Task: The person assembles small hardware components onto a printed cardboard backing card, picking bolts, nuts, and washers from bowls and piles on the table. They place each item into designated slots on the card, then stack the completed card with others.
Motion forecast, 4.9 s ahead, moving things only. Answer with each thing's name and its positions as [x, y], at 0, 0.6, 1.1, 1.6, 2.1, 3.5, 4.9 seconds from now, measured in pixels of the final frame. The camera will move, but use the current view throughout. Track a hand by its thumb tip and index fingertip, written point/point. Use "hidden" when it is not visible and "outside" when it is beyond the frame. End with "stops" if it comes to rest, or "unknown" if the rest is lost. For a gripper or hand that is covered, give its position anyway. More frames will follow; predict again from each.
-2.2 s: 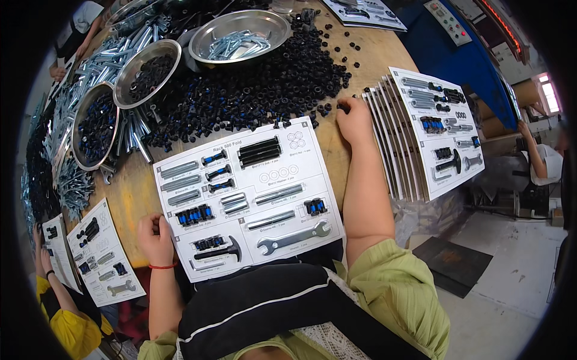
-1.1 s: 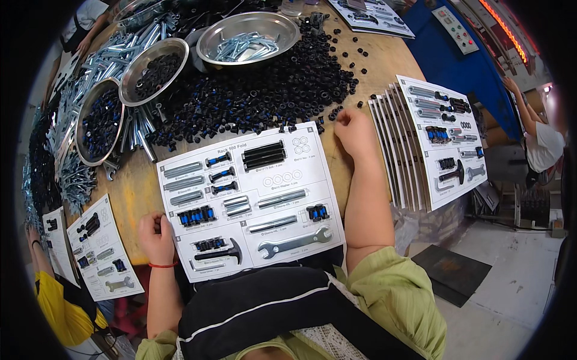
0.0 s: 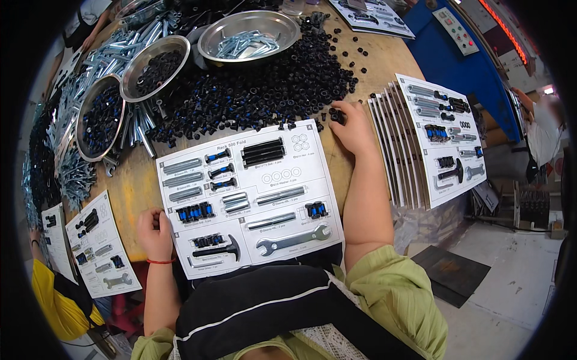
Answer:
bunch of four black nuts: [337, 116] [339, 122] [328, 129] [304, 140] stops
bunch of four black washers: hidden hidden hidden hidden hidden [190, 60] [278, 173]
left hand: [161, 215]/[160, 213] [162, 215]/[161, 214] [164, 211]/[163, 210] [164, 212]/[162, 210] [168, 211]/[167, 211] [173, 212]/[172, 213] [211, 215]/[207, 200]
right hand: [333, 123]/[334, 105] [335, 128]/[337, 112] [326, 138]/[327, 122] [310, 149]/[298, 132] [249, 111]/[237, 99] [193, 69]/[190, 64] [283, 176]/[281, 171]

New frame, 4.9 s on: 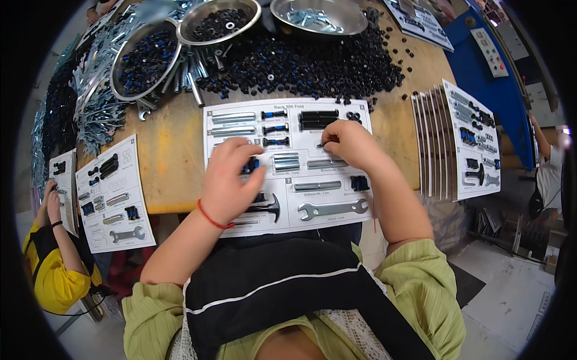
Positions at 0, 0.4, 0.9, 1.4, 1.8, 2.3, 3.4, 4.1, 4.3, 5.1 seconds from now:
white hardware card with full set of parts: [288, 165] [288, 165] [288, 165] [288, 165] [288, 165] [288, 165] [292, 164] [291, 170] [286, 180] [283, 183]
bunch of four black washers: [323, 144] [337, 145] [330, 147] [331, 145] [338, 145] [331, 154] stops
small black bolt: hidden hidden hidden hidden [313, 108] [313, 108] [313, 108] [313, 108] [313, 108] [312, 123]
left hand: [258, 170]/[258, 154] [320, 184]/[319, 154] [318, 171]/[321, 147] [314, 170]/[317, 146] [338, 176]/[340, 147] [324, 173]/[324, 137] [217, 185]/[205, 166] [198, 172]/[212, 161] [195, 188]/[209, 175] [198, 193]/[205, 177]
right hand: [329, 147]/[327, 142] [353, 144]/[345, 134] [325, 176]/[325, 158] [329, 168]/[329, 147] [349, 164]/[351, 147] [355, 161]/[356, 143] [378, 112]/[371, 103] [373, 175]/[374, 162] [371, 188]/[372, 175] [332, 126]/[329, 117]

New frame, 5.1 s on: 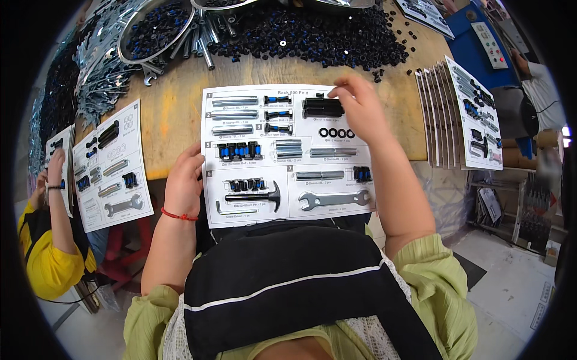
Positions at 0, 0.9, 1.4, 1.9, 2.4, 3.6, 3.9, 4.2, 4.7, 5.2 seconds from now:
white hardware card with full set of parts: [290, 152] [295, 152] [314, 140] [477, 119] [485, 120] [489, 111] stops
white hardware card, partly filled: [111, 168] [111, 168] [111, 168] [111, 168] [111, 168] [111, 168] [111, 168] [111, 168] [204, 154] [243, 147]
left hand: [201, 157]/[209, 143] [199, 140]/[209, 141] [195, 127]/[212, 122] [368, 56]/[377, 58] [461, 96]/[458, 95] [387, 165]/[395, 143] [425, 147]/[430, 137] [224, 124]/[202, 118] [136, 229]/[137, 231] [158, 210]/[158, 210]
right hand: [343, 91]/[339, 84] [378, 162]/[380, 147] [408, 142]/[409, 128] [501, 132]/[499, 126] [512, 130]/[508, 128] [510, 137]/[507, 130] [460, 110]/[457, 107] [369, 111]/[359, 96] [283, 86]/[272, 69] [312, 88]/[312, 75]

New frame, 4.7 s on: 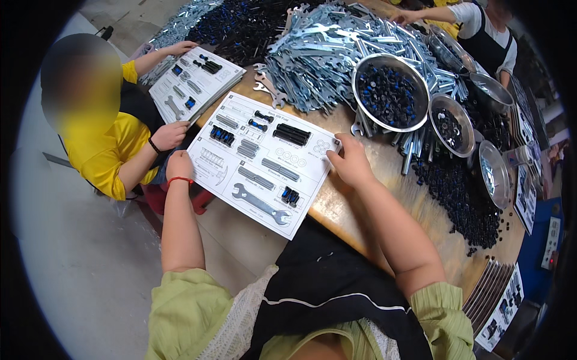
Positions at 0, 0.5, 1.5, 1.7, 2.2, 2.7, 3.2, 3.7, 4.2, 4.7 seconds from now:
white hardware card, partly filled: [261, 160] [280, 176] [288, 179] stops
silver metal pin: hidden [360, 127] [360, 127] [291, 87] [284, 128] [278, 125] stops
silver metal pin: hidden hidden hidden hidden hidden hidden [292, 87] [288, 119] stops
left hand: [184, 151]/[185, 153] [201, 154]/[203, 156] [243, 133]/[241, 135] [290, 93]/[283, 95] [275, 123]/[279, 123] [289, 87]/[288, 82] [285, 97]/[286, 97] [286, 114]/[294, 107] [296, 58]/[296, 48] [292, 43]/[293, 42]
right hand: [329, 155]/[336, 138] [348, 172]/[360, 163] [412, 204]/[417, 205] [424, 214]/[422, 216] [421, 215]/[419, 215] [423, 219]/[421, 221] [420, 214]/[420, 219] [417, 214]/[416, 219] [414, 215]/[411, 220] [415, 209]/[413, 214]

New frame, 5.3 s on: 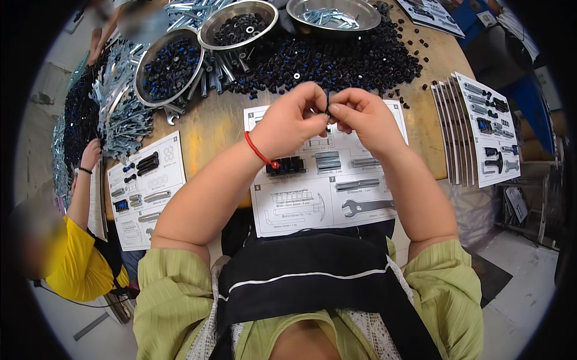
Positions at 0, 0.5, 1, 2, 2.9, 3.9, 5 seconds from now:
black bolt with blue band: [327, 110] [330, 142] [312, 138] [319, 140] stops
steel bowl of silver hex keys: [334, 13] [334, 13] [334, 13] [333, 12] [374, 10] outside outside
grey and yellow work glove: [273, 1] [273, 1] [273, 1] [273, 1] [273, 1] outside [336, 4]
bunch of black T-handle pins: hidden hidden hidden hidden hidden [303, 2] [286, 12]
left hand: [327, 119]/[323, 110] [326, 150]/[324, 135] [310, 144]/[310, 137] [260, 145]/[256, 138] [235, 147]/[236, 144] [237, 148]/[237, 146] [234, 152]/[234, 149]
right hand: [331, 108]/[327, 108] [335, 135]/[333, 132] [347, 136]/[348, 130] [342, 48]/[345, 32] [374, 27]/[378, 27] [353, 16]/[352, 6] [291, 20]/[294, 13]

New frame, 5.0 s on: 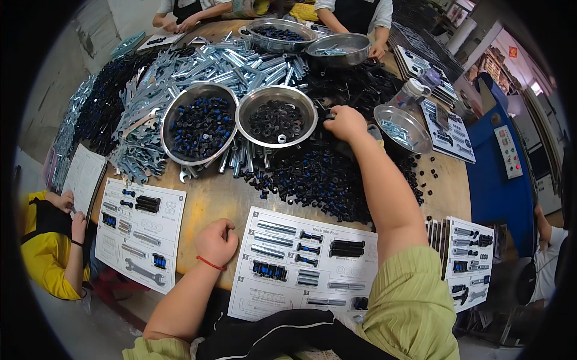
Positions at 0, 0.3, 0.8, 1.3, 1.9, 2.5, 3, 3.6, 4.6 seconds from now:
steel bowl of silver hex keys: [402, 129] [402, 129] [402, 129] [402, 129] [402, 129] [402, 129] [419, 157] [410, 167] [410, 173]
grey and yellow work glove: [374, 135] [374, 135] [374, 135] [374, 135] [374, 135] [366, 165] [370, 159] stops
bunch of black T-handle pins: [326, 113] [327, 134] [327, 157] [327, 157] [327, 157] [327, 157] [327, 157] [327, 157] hidden
bunch of black T-handle pins: hidden [357, 88] [351, 89] [354, 107] [327, 124] [328, 132] [328, 132] [328, 132] hidden
left hand: [230, 233]/[231, 229] [232, 232]/[232, 229] [231, 234]/[232, 231] [232, 236]/[233, 232] [233, 233]/[233, 229] [230, 232]/[231, 228] [229, 231]/[229, 227] [228, 225]/[228, 222] [241, 274]/[238, 246]
right hand: [327, 123]/[332, 115] [323, 147]/[332, 142] [348, 89]/[360, 87] [350, 104]/[361, 98] [330, 131]/[330, 114] [369, 128]/[366, 119] [401, 174]/[404, 171] [395, 187]/[401, 172] [374, 288]/[382, 270]

